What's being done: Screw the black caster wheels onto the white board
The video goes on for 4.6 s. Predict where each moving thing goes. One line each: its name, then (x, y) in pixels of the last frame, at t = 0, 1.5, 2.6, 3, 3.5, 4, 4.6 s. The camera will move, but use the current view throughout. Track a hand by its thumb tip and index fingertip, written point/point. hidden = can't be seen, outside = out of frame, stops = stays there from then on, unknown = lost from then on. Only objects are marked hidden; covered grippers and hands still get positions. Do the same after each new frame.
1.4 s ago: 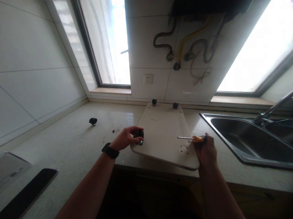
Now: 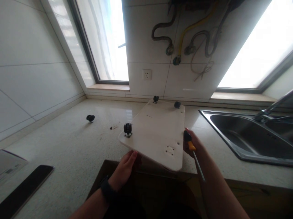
white board with rounded corners: (157, 131) (161, 126) stops
yellow and black screwdriver: (192, 149) hidden (191, 159) (190, 158) (190, 158) (189, 158) (187, 159)
black caster wheel: (90, 118) (90, 118) (90, 118) (90, 118) (95, 117) (129, 119) (150, 135)
left hand: (136, 150)/(140, 159) (125, 129)/(127, 137) (94, 120)/(87, 119) (93, 119)/(88, 119) (97, 119)/(94, 117) (128, 123)/(128, 118) (149, 141)/(149, 131)

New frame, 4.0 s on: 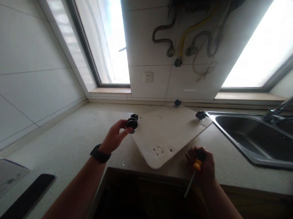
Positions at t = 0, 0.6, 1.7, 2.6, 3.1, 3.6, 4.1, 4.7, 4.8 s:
black caster wheel: (132, 124) (155, 142) (151, 146) (150, 144) (154, 146) (154, 144) stops
left hand: (131, 129)/(130, 124) (153, 148)/(153, 137) (154, 152)/(156, 142) (152, 151)/(153, 138) (155, 154)/(155, 134) (151, 153)/(157, 134) (154, 151)/(158, 135) stops

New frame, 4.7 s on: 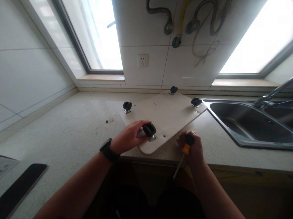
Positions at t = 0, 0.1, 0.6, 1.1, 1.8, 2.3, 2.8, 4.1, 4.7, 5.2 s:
yellow and black screwdriver: (186, 149) (186, 149) (186, 149) (186, 149) (186, 149) (193, 148) (192, 145) (190, 146) (191, 147) (192, 148)
left hand: (148, 138)/(153, 122) (148, 138)/(153, 123) (149, 138)/(153, 123) (150, 139)/(153, 123) (146, 140)/(148, 119) (99, 117)/(100, 115) (105, 123)/(105, 121) (104, 120)/(104, 120) (99, 121)/(96, 120) (111, 134)/(111, 131)
right hand: (191, 134)/(188, 136) (191, 134)/(188, 135) (191, 133)/(187, 135) (191, 133)/(187, 135) (191, 133)/(188, 135) (199, 136)/(193, 138) (198, 136)/(193, 137) (198, 134)/(191, 137) (201, 136)/(193, 138) (203, 137)/(194, 139)

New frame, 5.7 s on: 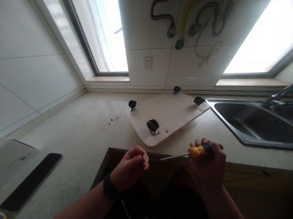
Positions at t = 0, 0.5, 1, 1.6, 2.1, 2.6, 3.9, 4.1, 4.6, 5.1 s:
yellow and black screwdriver: (196, 152) (195, 157) (198, 160) (201, 164) (199, 167) (214, 148) (172, 112) (170, 112) (168, 112) (164, 113)
small screw: hidden (149, 159) (150, 159) (153, 162) (151, 157) (161, 142) (148, 130) stops
left hand: (142, 158)/(142, 154) (147, 160)/(147, 157) (148, 160)/(148, 157) (151, 161)/(150, 159) (151, 157)/(149, 154) (141, 146)/(143, 146) (144, 138)/(151, 134) stops
right hand: (214, 142)/(207, 144) (221, 151)/(213, 149) (227, 154)/(218, 150) (232, 161)/(224, 155) (232, 178)/(224, 163) (247, 147)/(236, 141) (174, 98)/(178, 97) (172, 99)/(177, 98) (169, 101)/(174, 99) (165, 105)/(167, 102)

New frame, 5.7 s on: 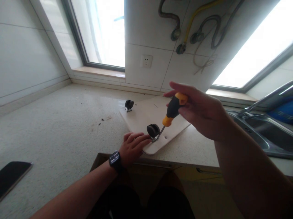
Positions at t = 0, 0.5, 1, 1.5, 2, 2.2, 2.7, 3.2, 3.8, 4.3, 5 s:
yellow and black screwdriver: (168, 120) (168, 118) (169, 120) (170, 119) (170, 120) (172, 118) (173, 119) (172, 119) (174, 121) (170, 120) (173, 122)
right hand: (177, 112)/(171, 86) (174, 110)/(169, 85) (175, 112)/(169, 87) (176, 111)/(172, 83) (175, 114)/(170, 87) (174, 109)/(172, 87) (171, 109)/(178, 93) (174, 107)/(178, 93) (173, 108)/(182, 100) (172, 116)/(171, 96) (173, 107)/(178, 106)

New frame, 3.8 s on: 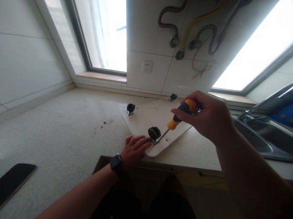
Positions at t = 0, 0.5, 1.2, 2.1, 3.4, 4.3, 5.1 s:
right hand: (172, 112)/(181, 104) (172, 119)/(171, 101) (172, 111)/(176, 110) (176, 119)/(169, 98) (179, 114)/(169, 100) (177, 115)/(175, 102) (169, 108)/(180, 104)

